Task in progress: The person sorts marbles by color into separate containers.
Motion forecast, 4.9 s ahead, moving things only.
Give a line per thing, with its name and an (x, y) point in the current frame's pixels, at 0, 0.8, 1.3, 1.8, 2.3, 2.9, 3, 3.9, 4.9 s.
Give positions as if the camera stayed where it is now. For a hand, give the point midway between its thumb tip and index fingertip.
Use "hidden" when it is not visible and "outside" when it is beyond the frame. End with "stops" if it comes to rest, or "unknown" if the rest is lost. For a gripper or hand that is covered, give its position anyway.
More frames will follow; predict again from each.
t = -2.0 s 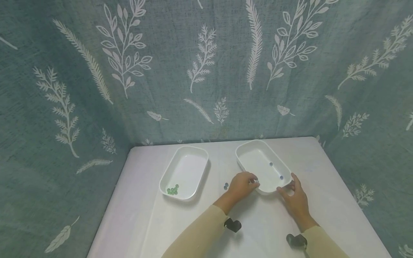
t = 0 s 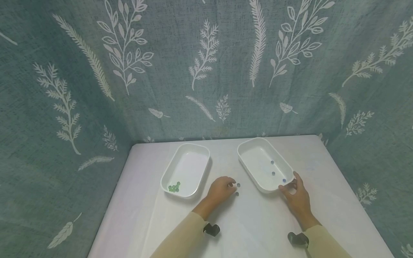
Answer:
blue glass marble: (237, 193) (236, 192) (237, 192) (242, 190) (250, 187) (262, 184) (263, 184) (265, 186) (282, 175)
left hand: (230, 184) (233, 193) (234, 193) (237, 190) (247, 186) (257, 184) (259, 184) (261, 185) (242, 184)

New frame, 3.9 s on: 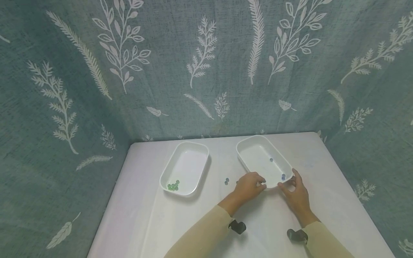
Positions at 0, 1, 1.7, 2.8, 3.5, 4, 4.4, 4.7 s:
blue glass marble: (264, 183) (282, 173) stops
blue glass marble: (226, 183) (226, 183) (226, 183) (225, 183) (225, 183) (227, 182) (231, 179) (235, 176)
left hand: (260, 183) (241, 182) (224, 184) (221, 182) (222, 182) (224, 180) (228, 177) (231, 175)

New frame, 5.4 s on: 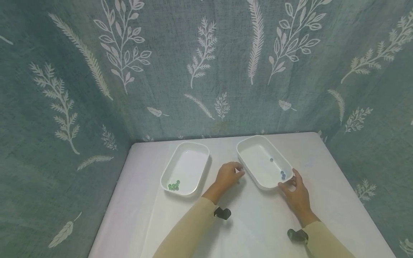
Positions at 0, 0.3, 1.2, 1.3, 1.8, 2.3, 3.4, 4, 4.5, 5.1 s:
blue glass marble: (242, 170) (244, 167) (250, 163) (251, 163) (253, 163) (253, 163) (280, 173) stops
left hand: (238, 169) (239, 165) (244, 164) (244, 163) (245, 163) (244, 164) (242, 167) (231, 175) (223, 179) (224, 179)

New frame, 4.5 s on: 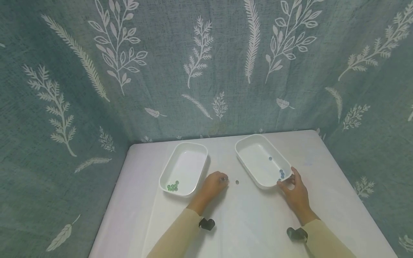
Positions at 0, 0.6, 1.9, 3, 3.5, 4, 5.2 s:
blue glass marble: (225, 179) (225, 179) (235, 173) (250, 169) (252, 170) (252, 170) (274, 167)
left hand: (222, 179) (222, 179) (232, 171) (246, 167) (248, 169) (248, 169) (241, 172)

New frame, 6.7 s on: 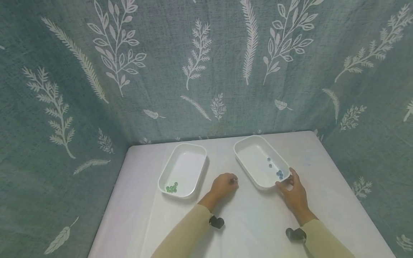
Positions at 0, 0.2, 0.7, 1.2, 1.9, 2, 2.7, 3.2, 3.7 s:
blue glass marble: (235, 182) (235, 182) (238, 178) (246, 175) (254, 175) (254, 176) (273, 171) hidden hidden
left hand: (232, 182) (231, 182) (234, 177) (243, 174) (250, 175) (250, 176) (250, 177) (247, 176) (240, 178)

